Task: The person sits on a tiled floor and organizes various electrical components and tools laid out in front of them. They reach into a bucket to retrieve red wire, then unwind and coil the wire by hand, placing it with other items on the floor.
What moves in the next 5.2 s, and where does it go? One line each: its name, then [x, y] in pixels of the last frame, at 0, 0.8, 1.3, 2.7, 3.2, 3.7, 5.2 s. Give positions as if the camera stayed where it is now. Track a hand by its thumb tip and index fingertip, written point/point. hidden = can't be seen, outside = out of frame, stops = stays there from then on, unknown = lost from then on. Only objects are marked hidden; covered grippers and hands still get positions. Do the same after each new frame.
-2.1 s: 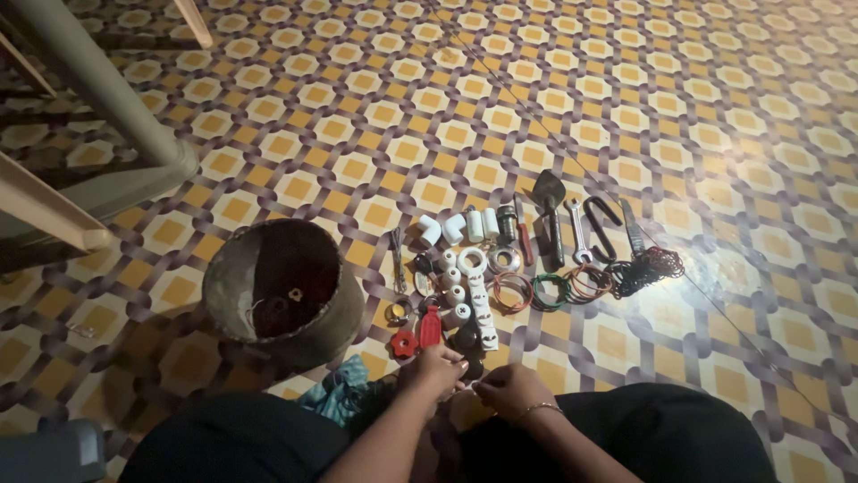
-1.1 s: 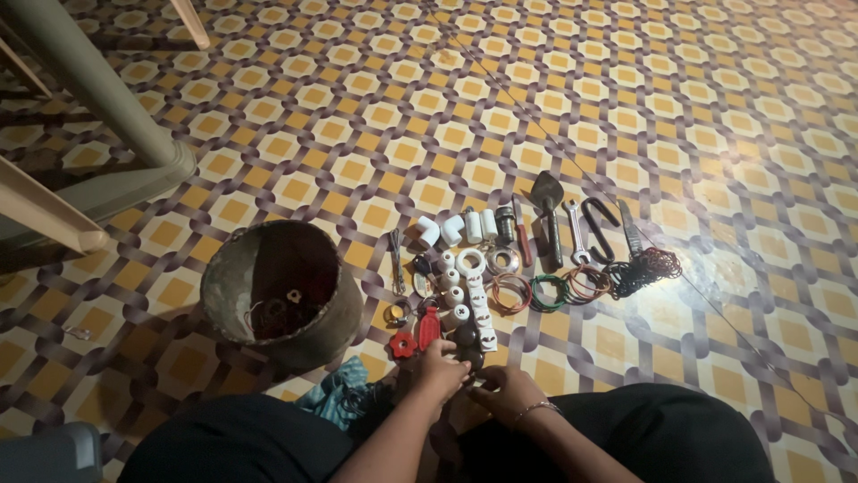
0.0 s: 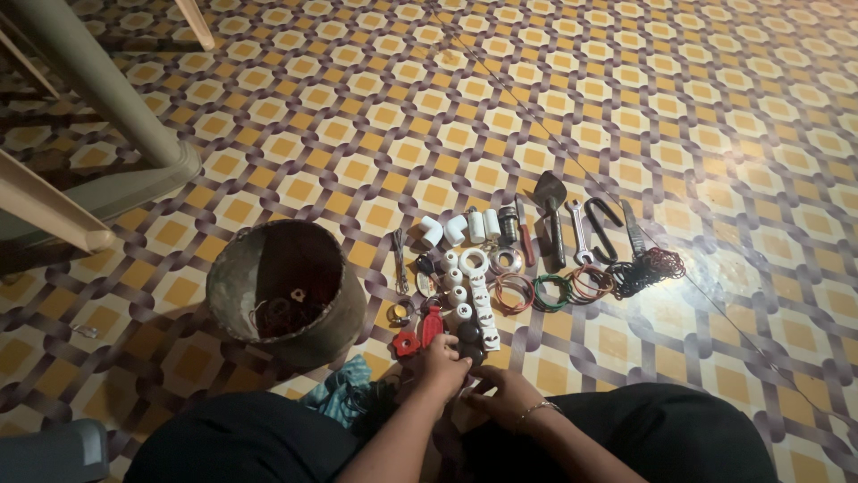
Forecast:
left hand: [470, 362]/[455, 343] [292, 254]/[279, 242] [323, 302]/[322, 292] [320, 291]/[320, 281] [321, 287]/[321, 279] [325, 289]/[325, 284] [285, 259]/[273, 236]
right hand: [470, 399]/[468, 375] [478, 352]/[476, 346] [478, 357]/[475, 348] [466, 363]/[467, 356] [461, 363]/[461, 356] stops

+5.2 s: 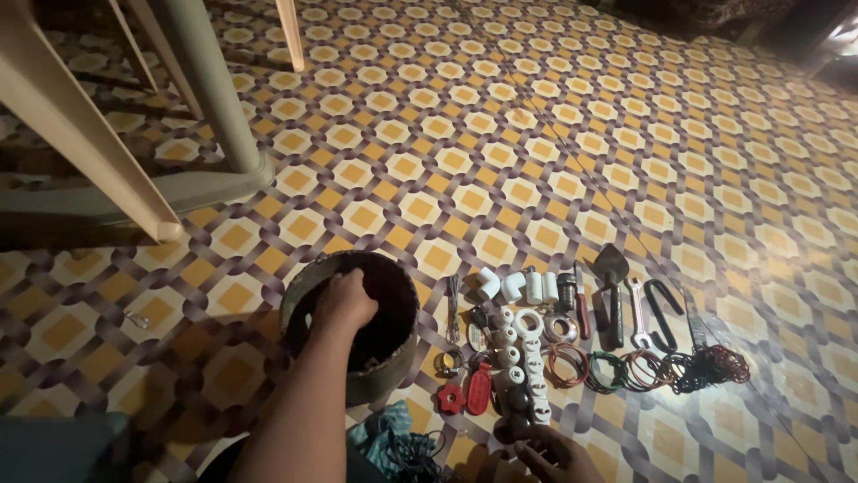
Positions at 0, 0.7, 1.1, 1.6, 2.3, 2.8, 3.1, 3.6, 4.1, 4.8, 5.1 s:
black round cap: [505, 432] [505, 432] [505, 432] [505, 432] [505, 432] [505, 432] [513, 446] [526, 468] stops
left hand: [369, 302]/[359, 275] [397, 323]/[382, 305] [394, 323]/[381, 303] [388, 324]/[386, 304] [372, 336]/[382, 316] [434, 355]/[445, 309] [536, 439]/[542, 422] [508, 458]/[509, 447] [504, 474]/[514, 442] outside/[521, 446] [501, 473]/[516, 448]
right hand: [522, 450]/[517, 435] [521, 450]/[512, 434] [518, 452]/[512, 435] [517, 454]/[513, 443] [520, 453]/[516, 440] [537, 436]/[530, 424] [581, 436]/[557, 432] [536, 481]/[541, 473] [535, 471]/[539, 463] [541, 476]/[542, 458] [542, 468]/[549, 459]

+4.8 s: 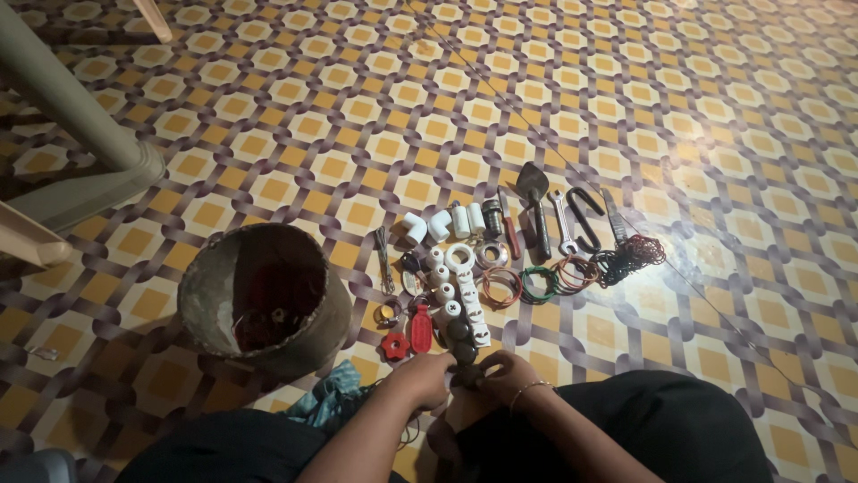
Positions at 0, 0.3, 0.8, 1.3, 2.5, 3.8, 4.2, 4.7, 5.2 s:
left hand: [434, 403]/[453, 364] [436, 391]/[450, 367] [461, 322]/[465, 285] [471, 324]/[468, 306] [464, 351]/[460, 331] [483, 340]/[472, 327] [488, 346]/[475, 337] [493, 343]/[486, 342] [489, 337]/[470, 317]
right hand: [481, 385]/[482, 369] [479, 378]/[487, 368] [486, 333]/[476, 317] [517, 321]/[512, 313] [476, 331]/[493, 318] [504, 318]/[495, 299] [499, 318]/[494, 303] stops

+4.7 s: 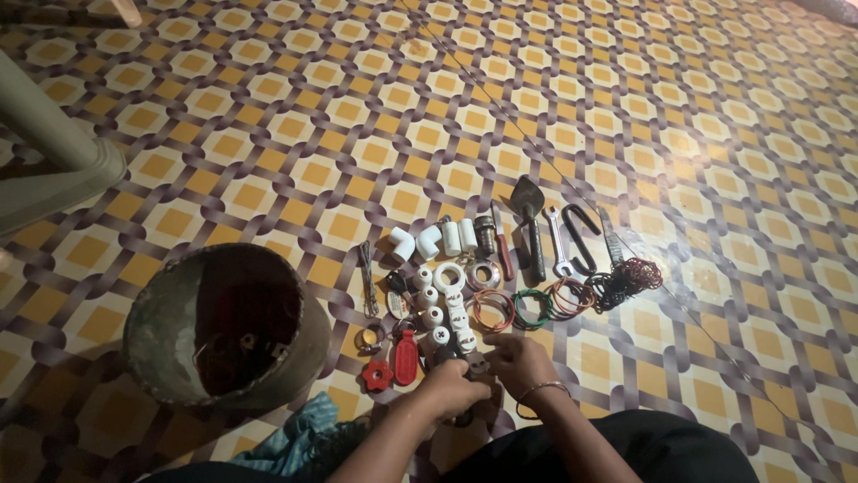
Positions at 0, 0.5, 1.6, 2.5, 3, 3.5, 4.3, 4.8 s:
left hand: [488, 390]/[480, 386] [484, 381]/[461, 354] [485, 382]/[467, 366] [471, 381]/[459, 360] [471, 380]/[459, 355] [475, 380]/[460, 364] [475, 382]/[459, 346] [475, 381]/[465, 360]
right hand: [493, 359]/[489, 340] [492, 356]/[486, 336] [494, 354]/[482, 327] [464, 355]/[454, 327] [466, 357]/[455, 326] [477, 347]/[462, 326] [497, 349]/[481, 328] [502, 347]/[493, 322]

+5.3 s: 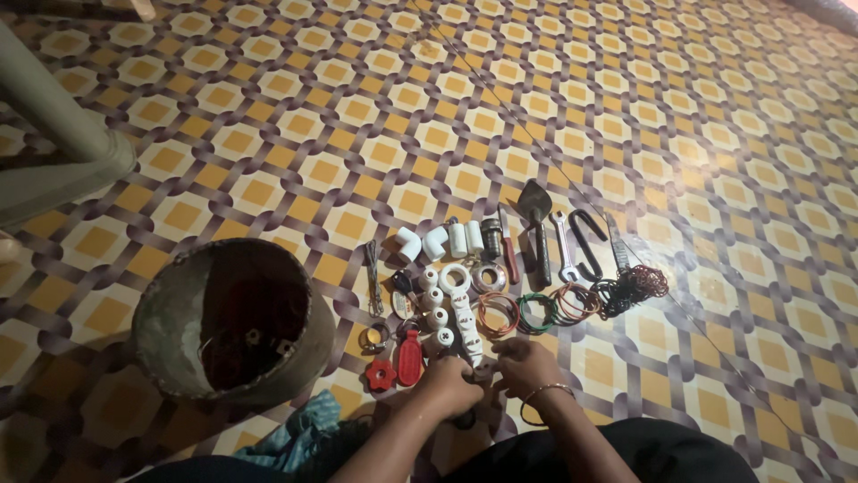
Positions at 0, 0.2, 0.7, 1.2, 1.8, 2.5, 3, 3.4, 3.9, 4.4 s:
left hand: [479, 392]/[469, 375] [480, 392]/[469, 372] [483, 393]/[469, 373] [482, 391]/[468, 372] [481, 387]/[469, 362] [480, 383]/[471, 362] [473, 403]/[461, 379] [450, 407]/[436, 389] [450, 406]/[438, 390] [455, 409]/[442, 392]
right hand: [500, 360]/[494, 351] [501, 365]/[489, 363] [497, 361]/[490, 359] [499, 361]/[489, 360] [503, 362]/[492, 360] [536, 357]/[541, 329] [515, 412]/[534, 398] [511, 442]/[537, 426] [500, 437]/[506, 430] [501, 439]/[504, 429]

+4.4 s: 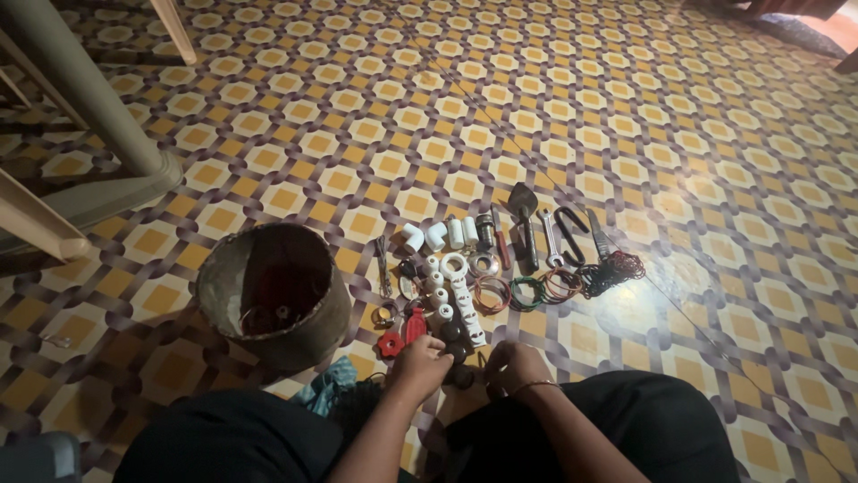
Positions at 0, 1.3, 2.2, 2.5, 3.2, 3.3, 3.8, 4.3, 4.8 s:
left hand: [451, 357]/[440, 346] [454, 360]/[442, 349] [453, 338]/[447, 322] [311, 251]/[307, 240] [292, 282]/[289, 273] [290, 288]/[287, 282] [271, 289]/[272, 291] [293, 283]/[295, 285] [273, 276]/[279, 277]
right hand: [490, 380]/[493, 372] [483, 370]/[496, 362] [488, 351]/[496, 342] [496, 322]/[499, 312] [489, 306]/[492, 299] [491, 305]/[494, 298] stops

